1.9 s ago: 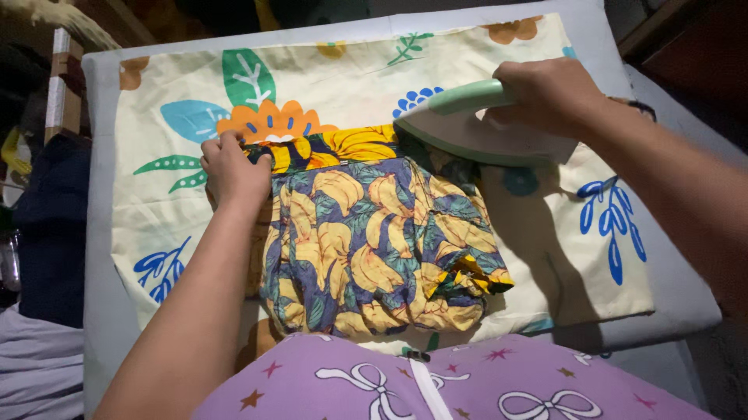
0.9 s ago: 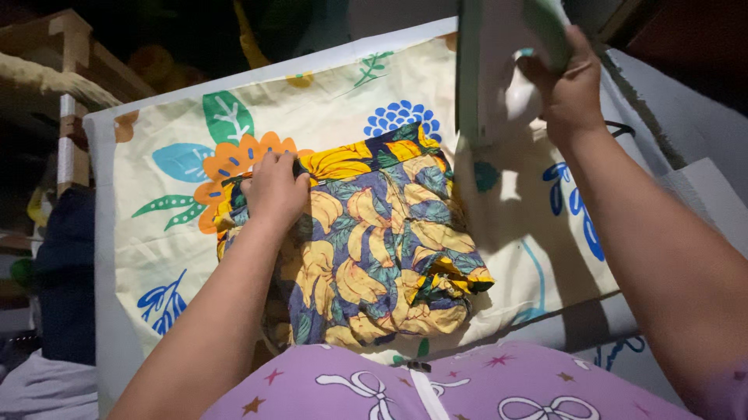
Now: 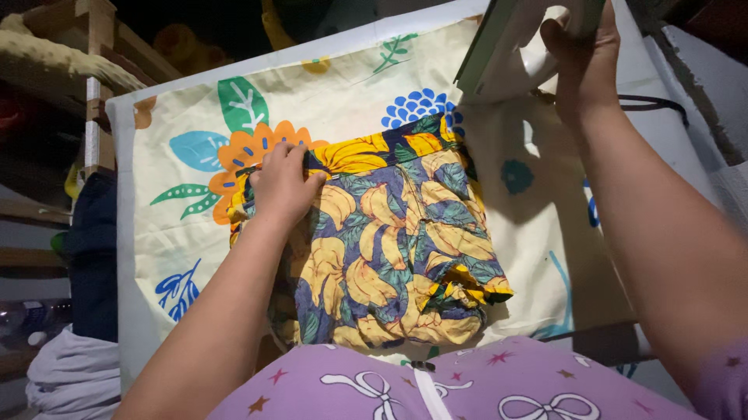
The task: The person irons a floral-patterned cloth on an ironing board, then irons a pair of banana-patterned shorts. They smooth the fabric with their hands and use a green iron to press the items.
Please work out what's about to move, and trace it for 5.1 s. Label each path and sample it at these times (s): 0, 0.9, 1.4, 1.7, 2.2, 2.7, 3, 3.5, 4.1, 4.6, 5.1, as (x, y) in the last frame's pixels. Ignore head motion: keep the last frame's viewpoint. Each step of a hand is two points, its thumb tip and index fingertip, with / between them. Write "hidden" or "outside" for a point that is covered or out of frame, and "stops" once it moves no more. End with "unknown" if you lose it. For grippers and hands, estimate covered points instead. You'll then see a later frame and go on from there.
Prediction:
green and white iron: (519, 44) (569, 37) (568, 44) (549, 69) stops
banana-patterned shorts: (372, 239) (369, 238) (366, 241) (367, 241) (369, 257) (368, 257) (373, 257) (359, 274) (336, 232) (366, 240) (364, 229)
left hand: (322, 178)/(302, 148) (326, 170)/(315, 149) (341, 172)/(332, 150) (349, 174)/(342, 162) (389, 185)/(385, 166) (350, 178)/(353, 162) (342, 197)/(327, 181) (366, 166)/(383, 175) (297, 110)/(315, 101) (367, 159)/(389, 152) (304, 142)/(329, 135)
right hand: (546, 32)/(562, 11) (539, 53)/(555, 36) (531, 58)/(547, 53) (557, 81)/(619, 46) (409, 194)/(413, 141) (403, 189)/(409, 166) (404, 194)/(406, 156) (366, 253)/(353, 211) (401, 277)/(391, 268) (386, 170)/(356, 177) (397, 182)/(375, 150)

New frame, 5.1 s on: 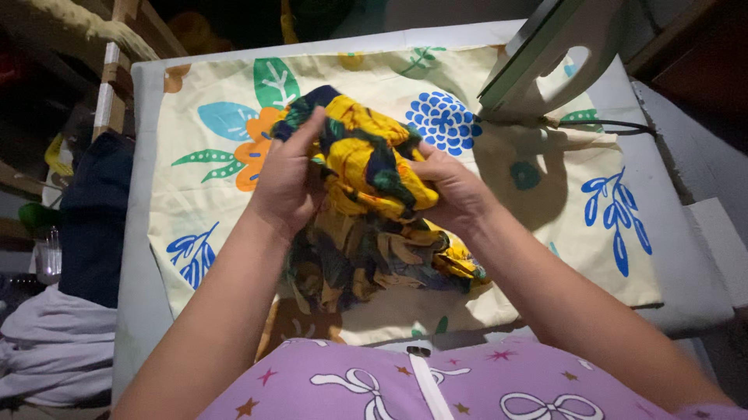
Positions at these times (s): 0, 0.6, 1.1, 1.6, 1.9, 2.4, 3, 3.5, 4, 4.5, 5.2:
banana-patterned shorts: (365, 204) (367, 187) (363, 191) (295, 184) (295, 193) (313, 193) (360, 224) (363, 231) (359, 232) (358, 229) (354, 223)
left hand: (322, 110)/(344, 109) (307, 94)/(327, 95) (285, 105)/(301, 107) (147, 64)/(158, 75) (169, 86)/(182, 94) (135, 79)/(131, 76) (295, 138)/(294, 135) (314, 145)/(310, 126) (309, 142)/(302, 125) (306, 140)/(295, 126) (287, 201)/(267, 188)
right hand: (401, 163)/(382, 134) (479, 120)/(494, 74) (464, 129)/(460, 97) (409, 183)/(403, 179) (409, 171)/(397, 172) (436, 138)/(372, 146) (448, 152)/(434, 155) (449, 136)/(463, 127) (440, 132)/(436, 127) (432, 147)/(440, 147) (400, 267)/(428, 255)

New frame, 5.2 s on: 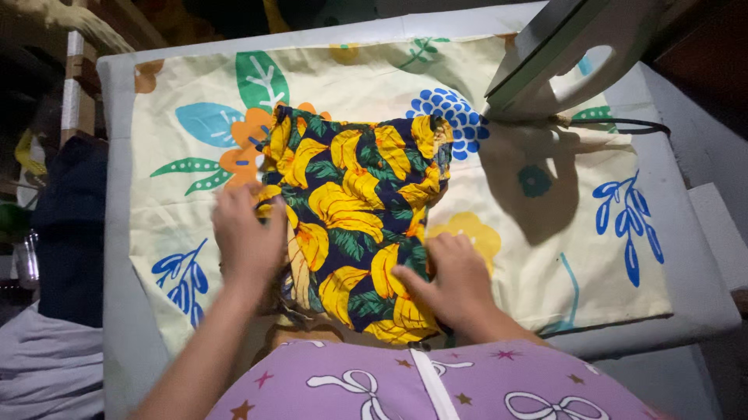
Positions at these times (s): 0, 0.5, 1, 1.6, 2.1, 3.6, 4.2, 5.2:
banana-patterned shorts: (351, 224) (351, 223) (354, 213) (358, 213) (366, 214) (350, 201) (355, 207) (353, 219)
left hand: (281, 201)/(259, 188) (359, 303)/(349, 278) (362, 305)/(356, 274) (322, 274)/(327, 261) (329, 297)/(330, 272) (363, 290)/(359, 249) (345, 296)/(339, 278) (382, 252)/(381, 223)
right hand: (399, 270)/(428, 256) (411, 264)/(410, 245) (443, 233)/(414, 233) (425, 272)/(406, 269) (446, 236)/(431, 239) (420, 229)/(392, 233) (430, 244)/(416, 260) (422, 306)/(437, 286)

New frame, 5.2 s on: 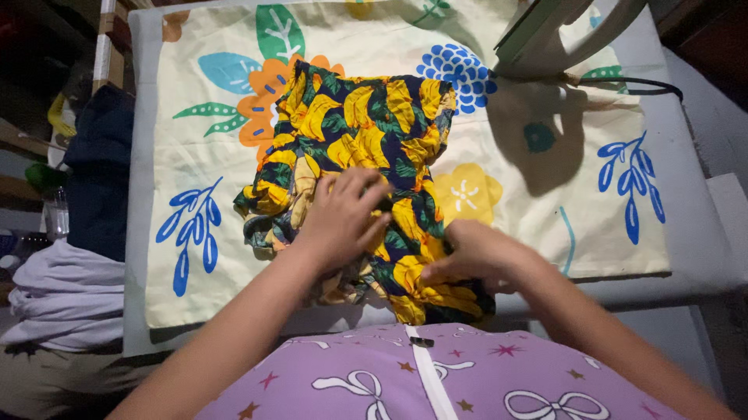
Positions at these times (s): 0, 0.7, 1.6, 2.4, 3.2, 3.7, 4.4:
green and white iron: (559, 30) (559, 30) (559, 30) (559, 30) (559, 30) (559, 30) outside
banana-patterned shorts: (356, 187) (362, 194) (361, 199) (365, 203) (364, 207) (361, 199) (358, 205)
left hand: (387, 222)/(386, 191) (350, 117)/(346, 80) (324, 93)/(320, 81) (315, 55)/(307, 57) (320, 81)/(290, 61) (296, 86)/(268, 75) (291, 86)/(275, 87)
right hand: (426, 278)/(443, 258) (407, 117)/(444, 78) (414, 97)/(420, 92) (445, 70)/(456, 59) (459, 124)/(449, 91) (592, 84)/(610, 82) (599, 25)/(623, 20)

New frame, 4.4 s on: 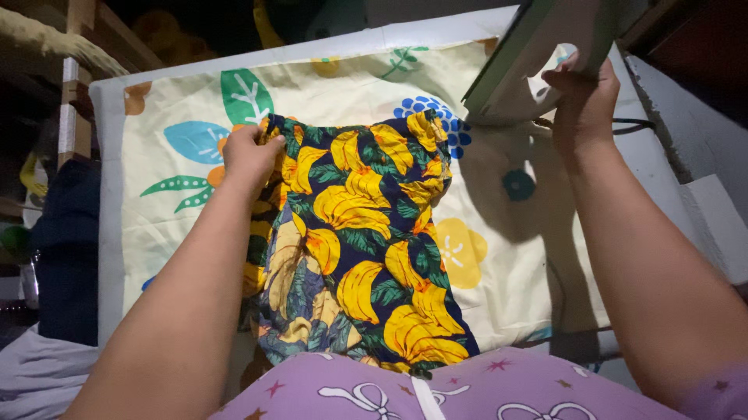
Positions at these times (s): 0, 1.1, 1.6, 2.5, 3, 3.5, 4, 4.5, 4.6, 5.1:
green and white iron: (538, 58) (396, 188) (373, 174) (369, 165) (405, 170) (370, 161) (385, 157) (429, 163) (436, 162) (418, 157)
left hand: (283, 139)/(268, 140) (280, 136)/(270, 139) (283, 143)/(269, 134) (269, 140)/(252, 136) (270, 138)/(254, 133) (272, 136)/(256, 135) (267, 135)/(252, 139) (268, 131)/(253, 134) (272, 131)/(251, 127) (357, 154)/(346, 125)
right hand: (552, 72)/(571, 67) (396, 176)/(409, 140) (360, 161)/(360, 115) (362, 149)/(367, 126) (405, 154)/(405, 117) (359, 143)/(371, 118) (383, 140)/(392, 117) (429, 142)/(444, 119) (430, 142)/(452, 118) (394, 130)/(411, 100)

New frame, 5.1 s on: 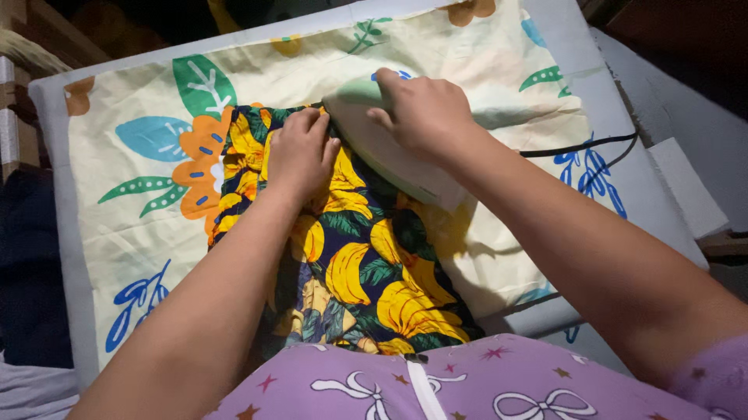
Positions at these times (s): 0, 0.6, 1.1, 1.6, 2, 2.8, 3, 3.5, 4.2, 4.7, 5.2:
green and white iron: (395, 140) (391, 127) (435, 147) (450, 157) (434, 138) (443, 127) (464, 129) (444, 109) (382, 121) (405, 133) (380, 125)
banana-patterned shorts: (341, 236) (342, 230) (347, 223) (348, 225) (345, 221) (346, 217) (348, 215) (346, 215) (335, 229) (335, 225) (335, 232)
left hand: (336, 143)/(324, 114) (334, 141)/(319, 105) (356, 140)/(334, 103) (371, 147)/(336, 103) (371, 147)/(334, 101) (371, 150)/(329, 101) (369, 150)/(328, 101) (367, 148)/(326, 99) (356, 163)/(310, 104) (364, 163)/(309, 104) (351, 170)/(300, 111)
right hand: (372, 116)/(387, 85) (371, 96)/(392, 76) (419, 118)/(437, 97) (431, 128)/(450, 108) (412, 108)/(432, 88) (426, 96)/(444, 77) (450, 96)/(471, 77) (433, 78)/(454, 52) (358, 87)/(374, 66) (390, 107)/(397, 77) (356, 96)/(371, 72)

